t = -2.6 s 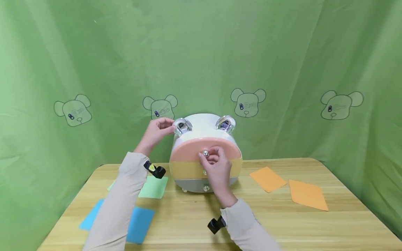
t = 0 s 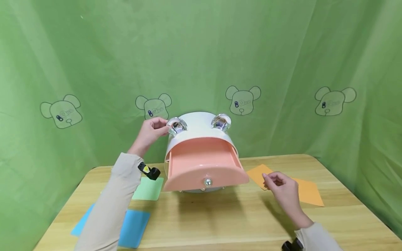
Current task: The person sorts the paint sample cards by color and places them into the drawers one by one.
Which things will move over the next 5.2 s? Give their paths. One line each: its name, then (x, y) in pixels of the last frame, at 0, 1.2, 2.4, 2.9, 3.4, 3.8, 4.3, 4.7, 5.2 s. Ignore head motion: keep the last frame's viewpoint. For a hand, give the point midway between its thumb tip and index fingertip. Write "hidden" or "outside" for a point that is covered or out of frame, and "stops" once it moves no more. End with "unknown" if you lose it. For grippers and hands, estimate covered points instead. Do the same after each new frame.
orange paint sample card: (261, 175) (265, 177) (265, 177) (264, 178) (265, 178) (265, 178) (266, 170) (266, 151) (248, 143)
right hand: (273, 177) (285, 181) (282, 181) (281, 183) (282, 183) (283, 183) (284, 174) (286, 155) (271, 145)

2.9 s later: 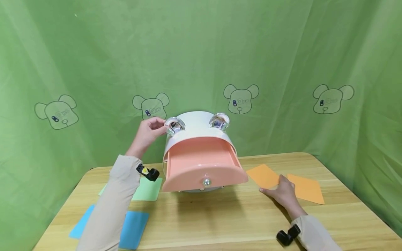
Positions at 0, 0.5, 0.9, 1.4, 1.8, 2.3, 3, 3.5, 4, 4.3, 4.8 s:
orange paint sample card: (263, 176) (264, 176) (264, 176) (264, 169) (264, 150) (247, 143) (210, 151) (201, 158) stops
right hand: (280, 181) (281, 181) (282, 181) (282, 173) (285, 153) (270, 144) (234, 146) (232, 146) (251, 151) (278, 157) (306, 173)

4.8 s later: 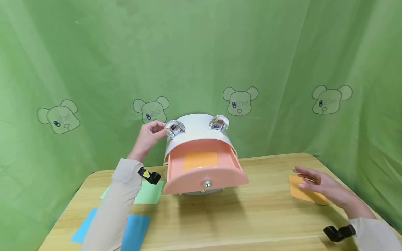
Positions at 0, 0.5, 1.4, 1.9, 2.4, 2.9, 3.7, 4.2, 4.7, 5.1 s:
right hand: (307, 174) (327, 182) (332, 188) (329, 186) (328, 187) (328, 186) (327, 187) (322, 185) (326, 185) (325, 186)

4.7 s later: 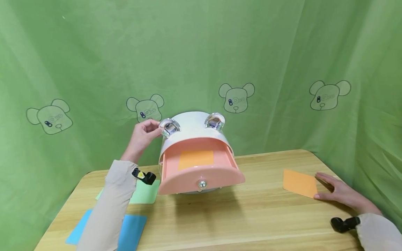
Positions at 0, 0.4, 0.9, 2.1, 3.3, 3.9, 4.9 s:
right hand: (324, 182) (323, 183) (322, 182) (315, 184) stops

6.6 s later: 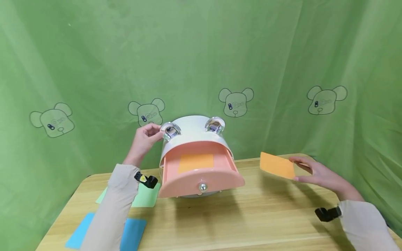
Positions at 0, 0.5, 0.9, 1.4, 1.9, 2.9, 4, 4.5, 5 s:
pink drawer: (202, 175) (202, 175) (202, 175) (202, 175) (202, 175) (202, 175) (197, 160) (196, 154) (196, 154)
orange paint sample card: (278, 166) (254, 150) (231, 152) (200, 155) (193, 164) (193, 164) hidden hidden hidden
right hand: (299, 167) (279, 150) (256, 149) (225, 153) (225, 152) (211, 194) (206, 168) (206, 159) (216, 151)

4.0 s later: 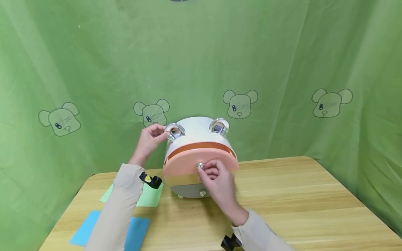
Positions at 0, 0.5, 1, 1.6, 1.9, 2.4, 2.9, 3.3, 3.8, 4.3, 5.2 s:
yellow drawer: (193, 179) (193, 179) (193, 179) (193, 179) (193, 179) (193, 179) (193, 179) (200, 175) (201, 175) (202, 180) (206, 192)
left hand: (179, 133) (179, 133) (179, 132) (176, 140) (189, 160) (208, 179) (213, 175) (213, 174) (213, 175) (216, 182) (217, 206)
right hand: (210, 168) (210, 160) (220, 152) (241, 128) (237, 125) stops

